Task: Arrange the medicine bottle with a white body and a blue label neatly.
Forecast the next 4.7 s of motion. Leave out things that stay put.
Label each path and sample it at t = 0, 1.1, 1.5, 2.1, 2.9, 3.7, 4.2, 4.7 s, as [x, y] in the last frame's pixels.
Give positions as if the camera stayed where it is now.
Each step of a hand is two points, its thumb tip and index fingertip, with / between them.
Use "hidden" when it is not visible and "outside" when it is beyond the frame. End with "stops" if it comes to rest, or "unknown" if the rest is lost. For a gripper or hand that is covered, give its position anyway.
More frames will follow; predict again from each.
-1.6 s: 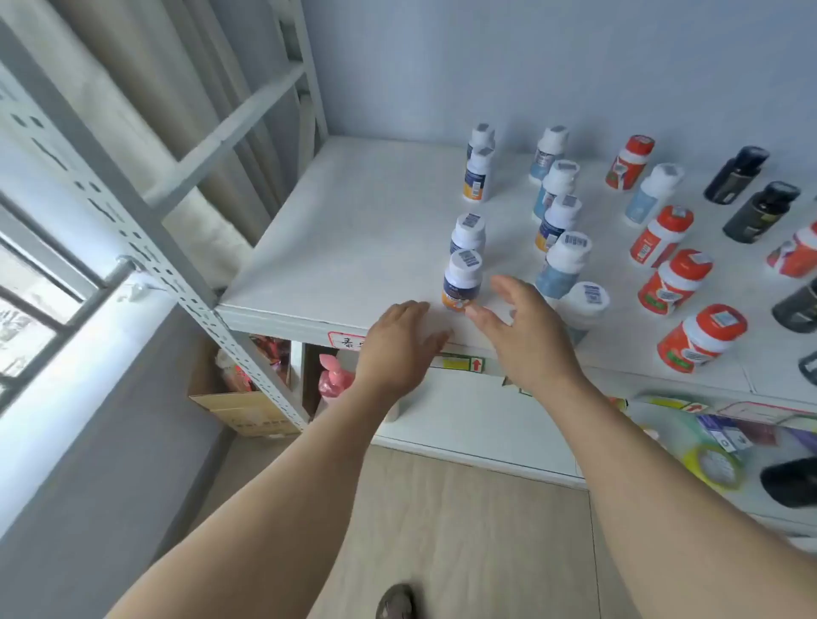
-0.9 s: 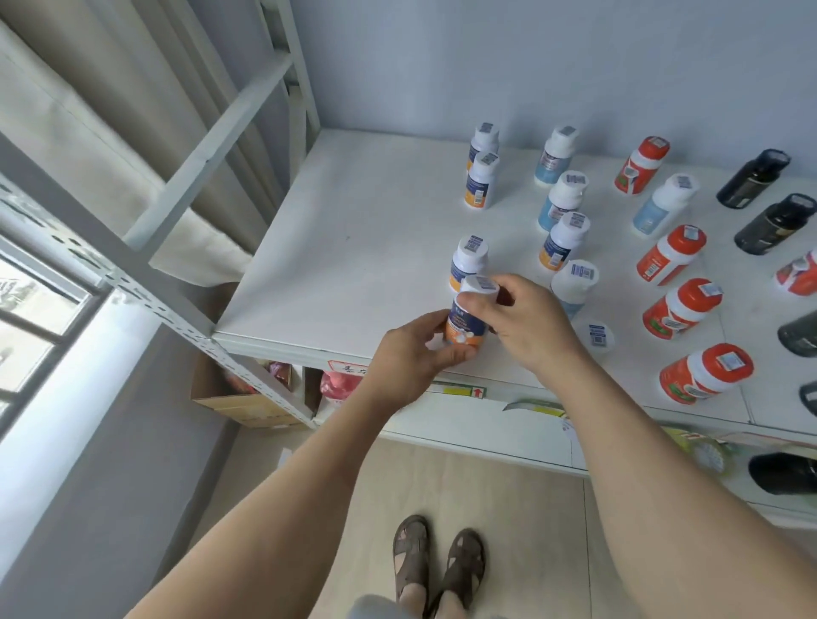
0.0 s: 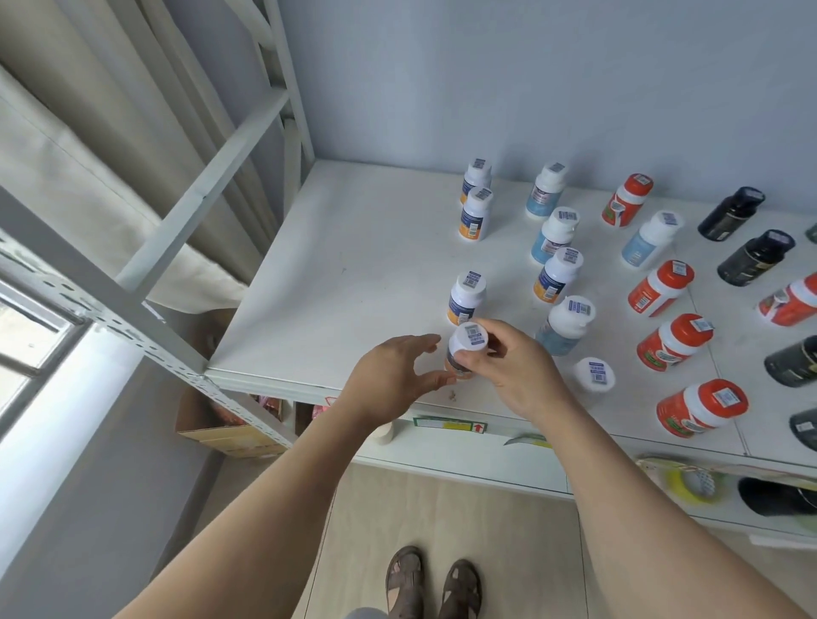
white bottle with navy and orange label: [466, 297] [472, 274] [466, 274] [468, 290] stops
left hand: [452, 372]/[436, 333] [470, 308]/[472, 288] [463, 304]/[466, 286] [451, 309]/[444, 280] [455, 240]/[439, 219] [479, 219]/[479, 210] [479, 215]/[478, 207] [458, 231]/[452, 214]
right hand: [457, 356]/[460, 327] [463, 261]/[473, 253] [458, 253]/[469, 256] [462, 293]/[465, 271] [470, 205]/[478, 189] [472, 178]/[482, 185] [471, 177]/[482, 185] [469, 218]/[479, 204]

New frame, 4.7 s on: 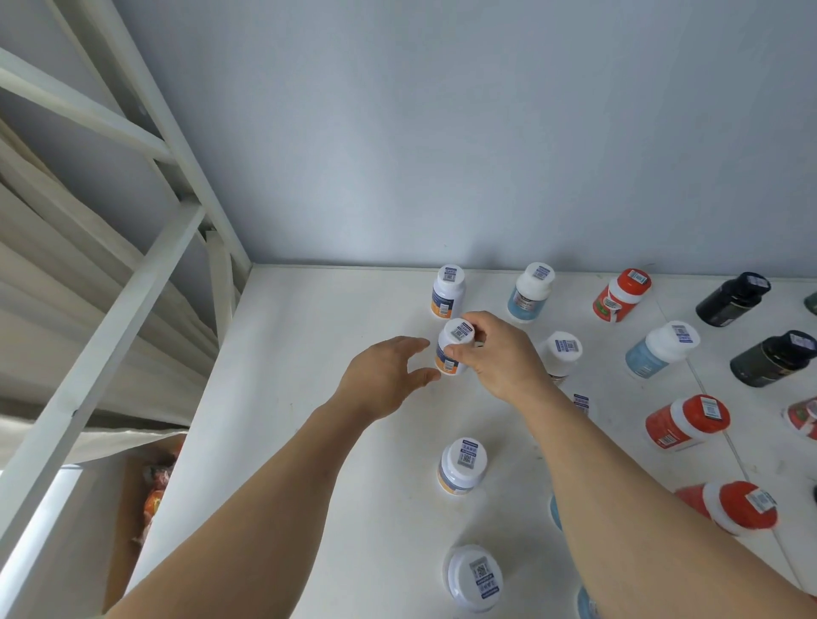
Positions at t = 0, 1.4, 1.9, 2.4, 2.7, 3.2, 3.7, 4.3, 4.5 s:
white bottle with navy and orange label: [447, 291] [450, 268] [452, 266] [449, 283] stops
left hand: [436, 367]/[424, 336] [454, 296]/[455, 281] [442, 296]/[426, 272] [435, 296]/[433, 282] [437, 288]/[426, 289] [500, 386]/[480, 367] outside outside/[527, 618] outside/[527, 618]
right hand: [447, 350]/[455, 326] [442, 251]/[465, 264] [447, 254]/[455, 254] [438, 281]/[452, 270] [472, 282]/[476, 281] [542, 387]/[553, 398] outside outside outside/[635, 616]

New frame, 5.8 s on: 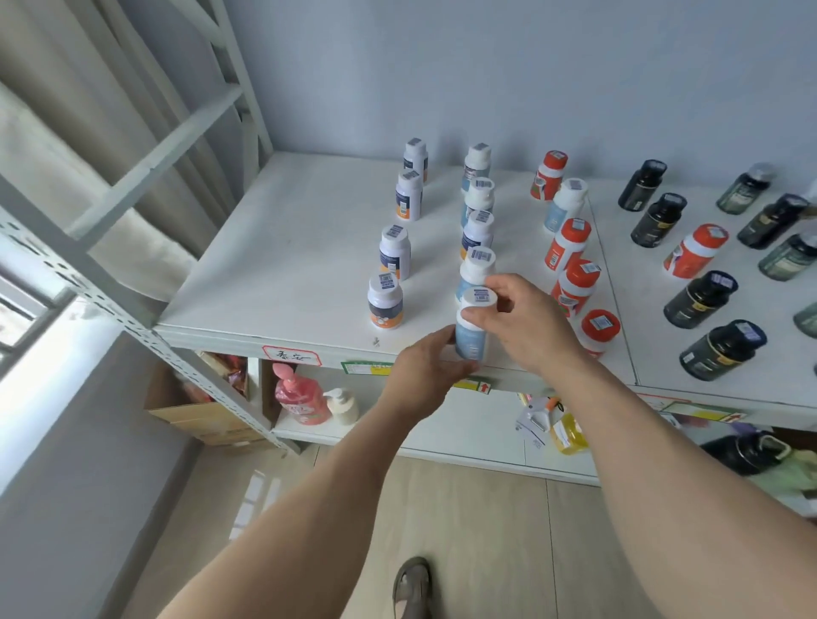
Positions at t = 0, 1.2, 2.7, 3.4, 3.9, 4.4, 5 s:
white bottle with light blue label: [475, 269] [475, 269] [479, 247] [472, 283] stops
white bottle with navy and orange label: [476, 232] [476, 232] [476, 232] [476, 232] [476, 232] [479, 230] [482, 191]
left hand: [475, 360]/[468, 334] [454, 353]/[444, 316] [484, 264]/[472, 254] [459, 276]/[452, 243] [461, 248]/[452, 221] [462, 230]/[452, 201] [487, 208]/[483, 208]
right hand: [465, 308]/[477, 284] [466, 323]/[476, 298] [473, 214]/[481, 214] [465, 271]/[473, 254] [478, 247]/[488, 225] [473, 224]/[477, 211] [478, 164]/[485, 171]

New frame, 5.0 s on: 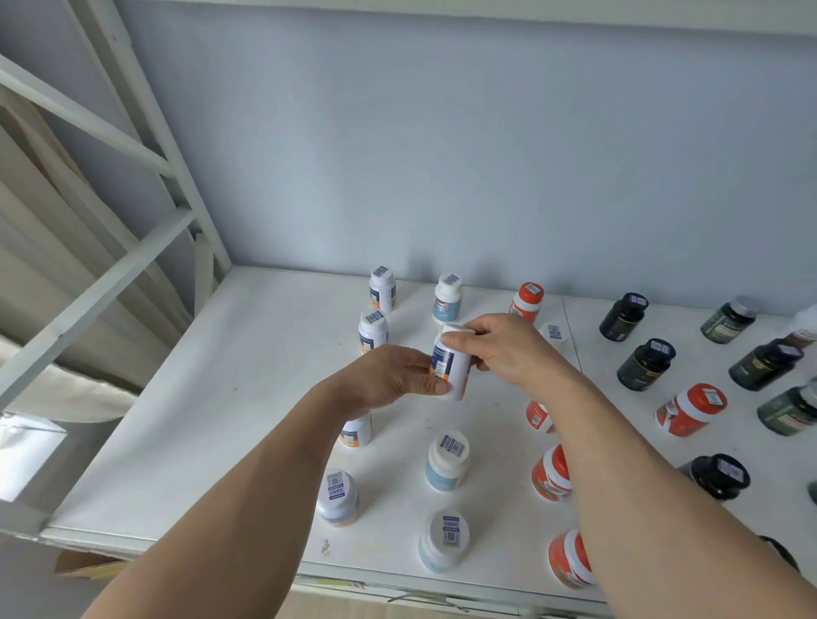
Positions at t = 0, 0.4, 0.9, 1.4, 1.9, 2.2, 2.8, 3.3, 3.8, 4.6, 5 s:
white bottle with navy and orange label: [451, 362] [449, 359] [427, 358] [373, 352] [357, 363] [361, 354] stops
white bottle with light blue label: [450, 343] [450, 343] [450, 343] [450, 343] [450, 343] [450, 343] [450, 347] [460, 327] [460, 330] [451, 353] [451, 354]
left hand: [456, 390]/[453, 375] [455, 382]/[446, 374] [393, 353]/[391, 339] [342, 342]/[347, 332] [337, 347]/[343, 337] [351, 340]/[357, 332] [435, 353]/[427, 321] [463, 353]/[458, 342] [460, 353]/[456, 340] [432, 350]/[433, 321] [431, 306]/[424, 283]
right hand: [445, 336]/[452, 344] [449, 332]/[451, 334] [423, 349]/[422, 334] [369, 350]/[373, 333] [350, 366]/[360, 343] [362, 356]/[371, 327] [440, 349]/[445, 324] [454, 305]/[464, 314] [452, 308]/[461, 314] [439, 353]/[451, 323] [448, 284]/[461, 262]

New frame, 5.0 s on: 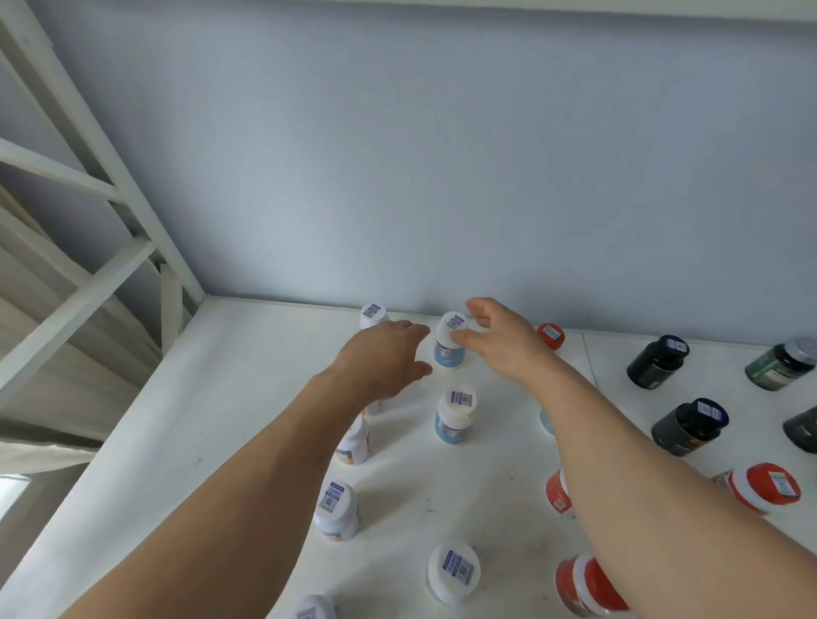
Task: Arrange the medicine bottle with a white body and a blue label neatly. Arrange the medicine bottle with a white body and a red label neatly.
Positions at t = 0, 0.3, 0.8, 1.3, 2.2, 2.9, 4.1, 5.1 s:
white bottle with light blue label: [449, 340] [451, 336] [446, 318] [452, 316] [453, 343] stops
left hand: [430, 359]/[423, 328] [428, 348]/[420, 310] [442, 351]/[443, 334] [451, 344]/[456, 329] [443, 345]/[441, 327] [484, 437]/[466, 421] outside outside
right hand: [451, 330]/[466, 300] [440, 333]/[449, 311] [435, 295]/[446, 294] [440, 286]/[452, 291] [447, 340]/[464, 301] [517, 440]/[514, 412] outside outside

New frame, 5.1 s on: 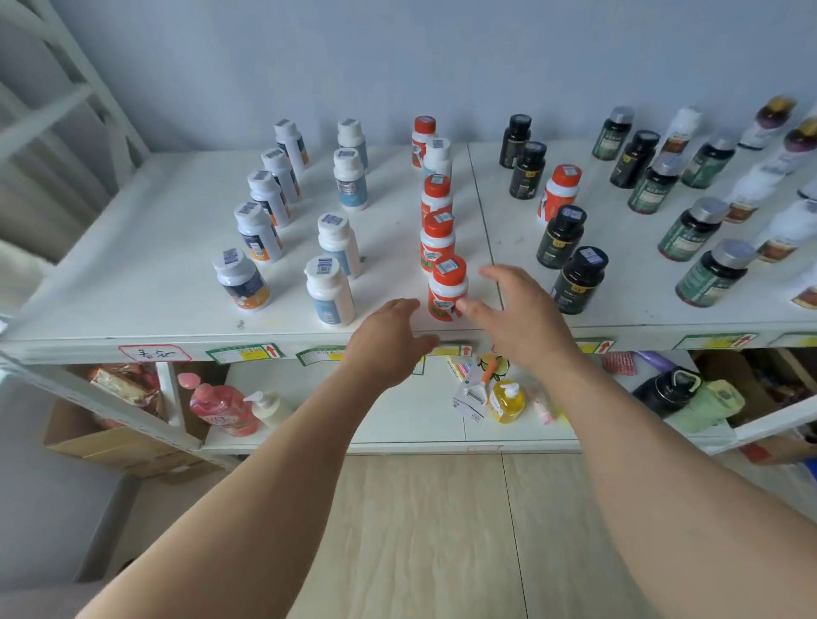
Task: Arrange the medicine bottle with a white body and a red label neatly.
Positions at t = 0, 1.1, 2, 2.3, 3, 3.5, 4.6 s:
red-capped bottle with red label: [438, 239] [438, 239] [438, 239] [438, 239] [440, 214] [442, 215] [436, 241]
left hand: [436, 332]/[415, 291] [443, 290]/[443, 282] [420, 282]/[408, 257] [417, 241]/[403, 223] [438, 223]/[434, 216] [440, 222]/[437, 217] [422, 200]/[413, 180]
right hand: [461, 296]/[480, 263] [427, 236]/[445, 229] [432, 268]/[444, 243] [437, 211]/[447, 190] [427, 182]/[435, 177] [426, 180]/[438, 179] [434, 174]/[448, 158]

